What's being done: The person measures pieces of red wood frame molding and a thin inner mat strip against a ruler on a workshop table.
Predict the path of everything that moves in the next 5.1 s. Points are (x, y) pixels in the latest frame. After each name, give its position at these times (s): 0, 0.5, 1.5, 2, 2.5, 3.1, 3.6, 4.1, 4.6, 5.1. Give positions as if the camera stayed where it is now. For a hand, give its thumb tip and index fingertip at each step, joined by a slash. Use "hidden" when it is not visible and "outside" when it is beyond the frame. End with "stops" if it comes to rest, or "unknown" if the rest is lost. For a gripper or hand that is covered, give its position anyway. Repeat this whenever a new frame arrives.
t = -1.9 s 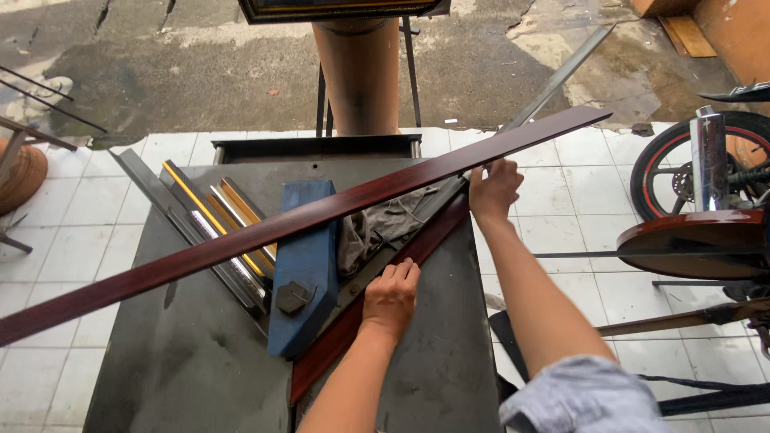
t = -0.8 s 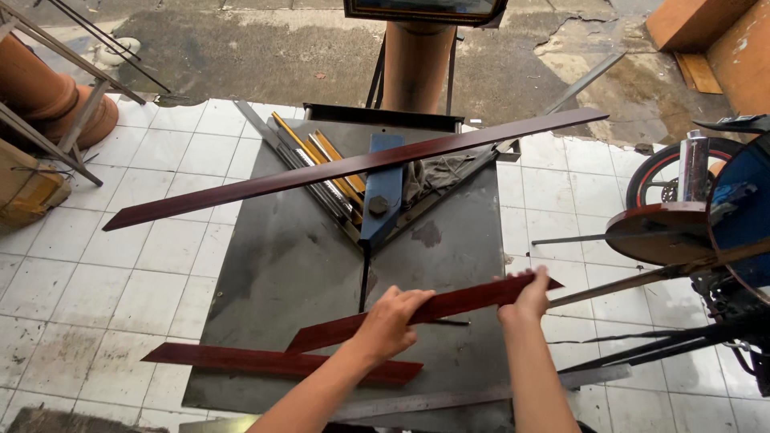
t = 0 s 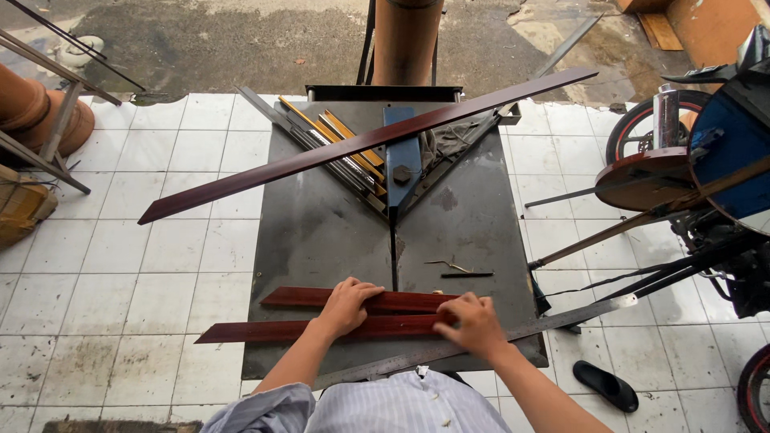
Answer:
short red mitered molding piece: (371, 301) (375, 302) (375, 302) (375, 302) (375, 302) (375, 302) (375, 302) (375, 302) (383, 311) (390, 318)
short red mitered molding piece: (331, 330) (323, 333) (320, 284) (334, 273) (363, 243) (347, 270) (359, 329) (361, 332) (377, 332) (377, 332)
left hand: (358, 307)/(383, 288) (354, 347)/(356, 322) (356, 303)/(358, 281) (374, 297)/(374, 257) (290, 290)/(288, 297) (276, 249)/(284, 251) (267, 324)/(261, 339) (249, 281)/(242, 286) (338, 320)/(343, 301) (304, 174)/(310, 130)
right hand: (435, 330)/(438, 312) (415, 349)/(417, 321) (409, 306)/(408, 302) (422, 257)/(431, 277) (453, 246)/(453, 259) (447, 297)/(438, 268) (454, 348)/(443, 320) (450, 332)/(449, 313) (460, 320)/(447, 299) (455, 257)/(450, 253)

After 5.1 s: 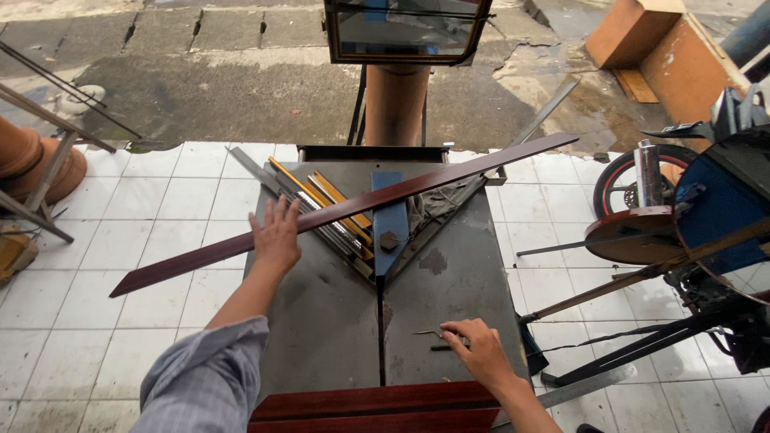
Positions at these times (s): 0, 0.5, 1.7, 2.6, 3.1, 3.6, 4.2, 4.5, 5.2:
long red wood molding strip: (351, 207) (243, 281) (282, 277) (284, 280) (285, 281) (283, 272) (263, 237) (272, 218) (273, 200)
left hand: (290, 244)/(298, 201) (177, 319)/(192, 296) (290, 273)/(264, 269) (300, 285)/(306, 287) (299, 285)/(310, 285) (316, 291)/(299, 297) (347, 297)/(312, 268) (349, 282)/(316, 250) (348, 272)/(315, 239)
right hand: (445, 335)/(440, 328) (526, 305)/(541, 278) (409, 381)/(420, 373) (380, 349)/(371, 347) (380, 343)/(359, 368) (387, 357)/(389, 346) (416, 314)/(424, 302) (438, 310)/(441, 298) (443, 309)/(443, 296)

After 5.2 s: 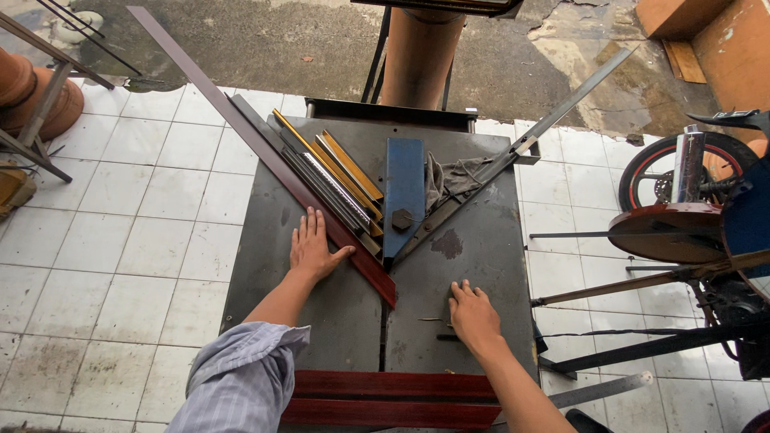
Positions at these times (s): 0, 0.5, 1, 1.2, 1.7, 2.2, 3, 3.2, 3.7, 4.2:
long red wood molding strip: (274, 164) (276, 145) (276, 140) (268, 157) (275, 190) (295, 183) (302, 193) (306, 190) (312, 203) (293, 202)
small molding offcut: hidden hidden (400, 273) (400, 273) (513, 278) (552, 254) hidden hidden hidden hidden
left hand: (353, 251)/(319, 212) (353, 230)/(319, 191) (355, 226)/(320, 189) (352, 245)/(317, 206) (355, 289)/(327, 247) (364, 290)/(333, 246) (364, 283)/(333, 251) (365, 284)/(334, 252) (365, 283)/(336, 253) (331, 286)/(348, 257)
right hand: (453, 301)/(455, 286) (459, 285)/(451, 265) (457, 286)/(449, 265) (434, 303)/(449, 281) (499, 277)/(503, 273) (540, 259)/(534, 263) (500, 238)/(498, 236) (501, 248)/(502, 244) (508, 238)/(508, 239) (492, 292)/(480, 298)

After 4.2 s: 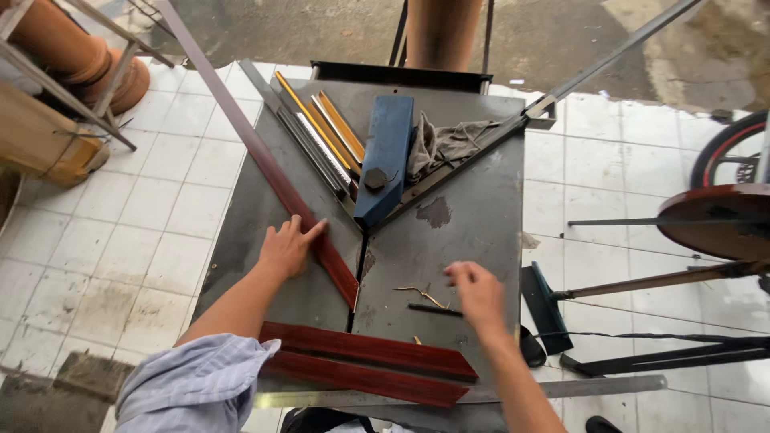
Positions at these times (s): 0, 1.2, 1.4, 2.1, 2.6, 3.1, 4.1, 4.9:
long red wood molding strip: (265, 162) (200, 291) (205, 310) (218, 320) (231, 330) (251, 314) (263, 324) (270, 316)
short red mitered molding piece: (367, 349) (367, 349) (344, 340) (353, 357) (344, 363) stops
short red mitered molding piece: (349, 378) (349, 378) (321, 365) (331, 376) stops
left hand: (301, 250)/(322, 222) (219, 309)/(197, 290) (219, 324)/(203, 302) (228, 324)/(218, 334) (244, 323)/(220, 354) (267, 305)/(252, 340) (252, 322)/(228, 360) (277, 304)/(258, 344)
right hand: (455, 266)/(445, 272) (324, 361)/(323, 330) (308, 390)/(312, 330) (347, 406)/(334, 349) (370, 296)/(388, 299) (317, 314)/(328, 333) (385, 270)/(403, 284) (394, 269)/(404, 276)

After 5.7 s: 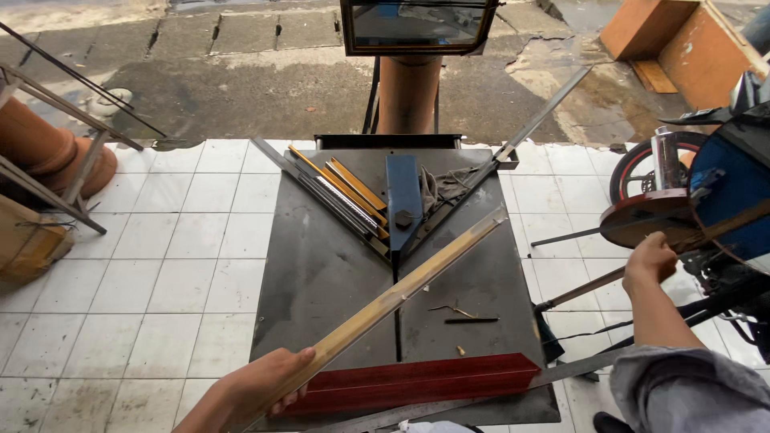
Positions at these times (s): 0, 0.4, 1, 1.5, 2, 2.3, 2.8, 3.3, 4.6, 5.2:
long red wood molding strip: (307, 361) (303, 363) (304, 377) (350, 385) (327, 392) (313, 395) (306, 385) (253, 384) (361, 316) (349, 327)
short red mitered molding piece: (415, 370) (415, 370) (415, 370) (415, 370) (415, 370) (415, 370) (415, 370) (415, 370) (425, 371) (448, 375)
short red mitered molding piece: (403, 391) (403, 391) (403, 391) (403, 391) (403, 391) (403, 391) (403, 391) (403, 391) (410, 384) (425, 391)
left hand: (316, 343)/(300, 394) (305, 352)/(291, 394) (313, 362)/(300, 406) (360, 372)/(349, 409) (338, 379)/(328, 414) (327, 383)/(307, 417) (311, 376)/(299, 419) (250, 384)/(235, 413) (369, 333)/(345, 303) (319, 372)/(307, 355)
right hand: (662, 239)/(647, 242) (533, 237)/(542, 217) (529, 238)/(530, 250) (585, 228)/(575, 251) (538, 252)/(543, 250) (537, 248)/(541, 249) (525, 250)/(530, 249) (598, 242)/(590, 259) (413, 407)/(389, 357) (449, 406)/(420, 366)

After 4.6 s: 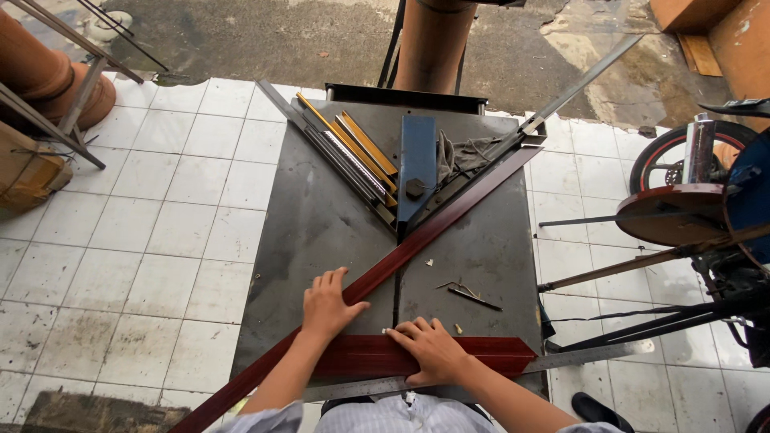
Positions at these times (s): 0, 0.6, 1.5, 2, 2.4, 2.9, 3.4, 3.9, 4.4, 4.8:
long red wood molding strip: (361, 286) (348, 296) (381, 276) (380, 272) (383, 266) (386, 263) (385, 263) (386, 253) (384, 227) (383, 256)
short red mitered molding piece: (421, 346) (443, 352) (427, 356) stops
short red mitered molding piece: (407, 364) (422, 377) (444, 349) stops
left hand: (368, 304)/(346, 271) (314, 337)/(303, 319) (318, 346)/(304, 333) (324, 344)/(303, 322) (336, 329)/(315, 309) (365, 293)/(370, 274) (367, 290)/(367, 276) (366, 279)/(366, 267) (371, 245)/(371, 237) (364, 283)/(368, 269)
right hand: (406, 382)/(387, 331) (443, 385)/(418, 343) (449, 218)/(463, 207) (470, 201)/(483, 189) (473, 198)/(484, 183) (451, 211)/(466, 188) (448, 216)/(462, 201) (438, 211)/(459, 192) (440, 183)/(459, 165) (440, 212)/(459, 194)

